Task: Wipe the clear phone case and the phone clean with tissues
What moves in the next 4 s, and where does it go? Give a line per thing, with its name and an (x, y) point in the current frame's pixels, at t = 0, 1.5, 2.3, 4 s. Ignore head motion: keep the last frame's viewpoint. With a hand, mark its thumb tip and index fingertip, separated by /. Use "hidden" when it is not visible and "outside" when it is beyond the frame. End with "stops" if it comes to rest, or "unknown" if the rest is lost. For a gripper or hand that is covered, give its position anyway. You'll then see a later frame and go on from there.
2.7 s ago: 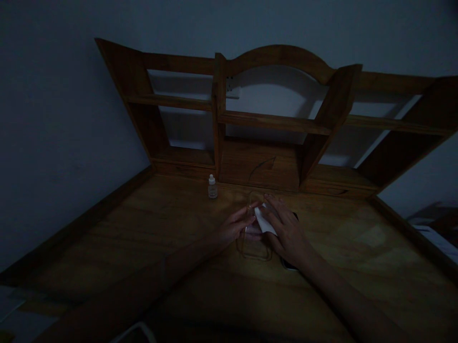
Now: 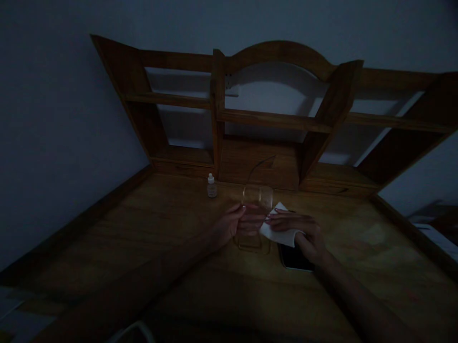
clear phone case: (255, 217) (259, 221) (250, 221) (245, 232)
white tissue: (280, 226) (269, 205) (284, 244) (308, 196)
left hand: (247, 207)/(256, 208) (250, 211)/(257, 208) (246, 207)/(248, 210) (270, 217)/(262, 224)
right hand: (292, 232)/(273, 232) (280, 220)/(271, 199) (286, 222)/(281, 240) (313, 196)/(303, 192)

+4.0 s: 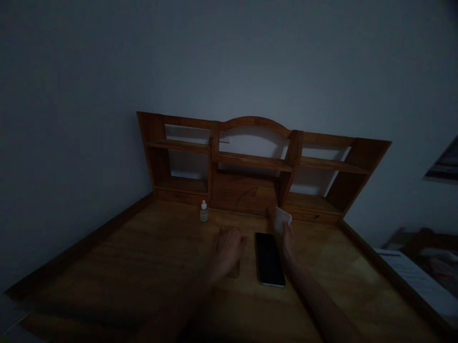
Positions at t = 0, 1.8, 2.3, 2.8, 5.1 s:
clear phone case: (229, 252) (225, 233) stops
white tissue: (283, 221) (267, 217) (258, 225) (244, 242) (263, 229)
white smartphone: (269, 258) (249, 235) (250, 239) (248, 239) (252, 243)
left hand: (250, 238)/(243, 244) (240, 224)/(260, 235) (241, 226)/(260, 230) (243, 233)/(248, 237) (244, 232)/(258, 236)
right hand: (285, 221)/(280, 217) (271, 228)/(269, 215) (261, 240)/(253, 221) (251, 258)/(237, 243) (269, 245)/(257, 228)

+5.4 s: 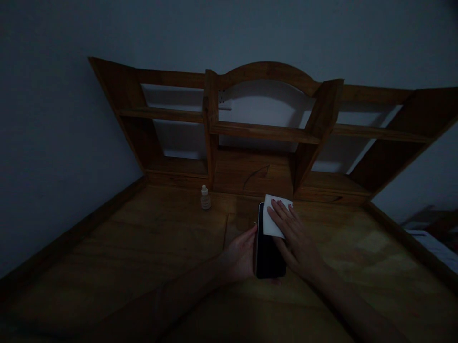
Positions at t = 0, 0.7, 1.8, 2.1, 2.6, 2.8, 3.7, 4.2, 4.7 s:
white tissue: (276, 216) (271, 222) (263, 238) (262, 241) (259, 257) (261, 259) (272, 239) (267, 223) (258, 256)
white smartphone: (271, 242) (270, 244) (262, 232) (262, 233) stops
right hand: (278, 236)/(270, 210) (272, 244)/(267, 215) (271, 253)/(255, 238) (270, 255)/(254, 244) (268, 268)/(257, 272) (270, 267)/(261, 276) (287, 242)/(272, 248) (273, 241)/(262, 220) (269, 269)/(257, 271)

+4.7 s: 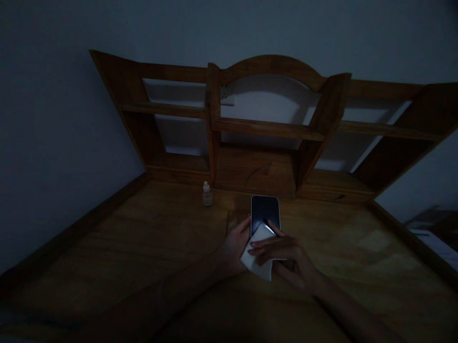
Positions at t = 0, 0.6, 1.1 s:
white tissue: (260, 252) (274, 248) (279, 213)
right hand: (270, 265)/(259, 267) (284, 252)/(275, 261) (287, 228)/(275, 215)

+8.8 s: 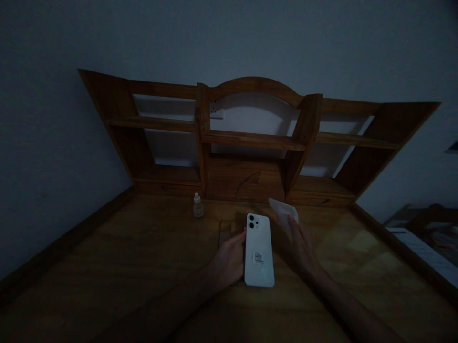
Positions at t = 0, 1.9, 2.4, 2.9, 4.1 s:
white tissue: (285, 214) (265, 229) (263, 225) (256, 239) (256, 241)
white smartphone: (259, 251) hidden hidden (252, 241) (256, 243)
right hand: (286, 223)/(276, 215) (265, 248)/(253, 228) (266, 241)/(257, 219) (260, 255)/(246, 233) (258, 258)/(246, 233)

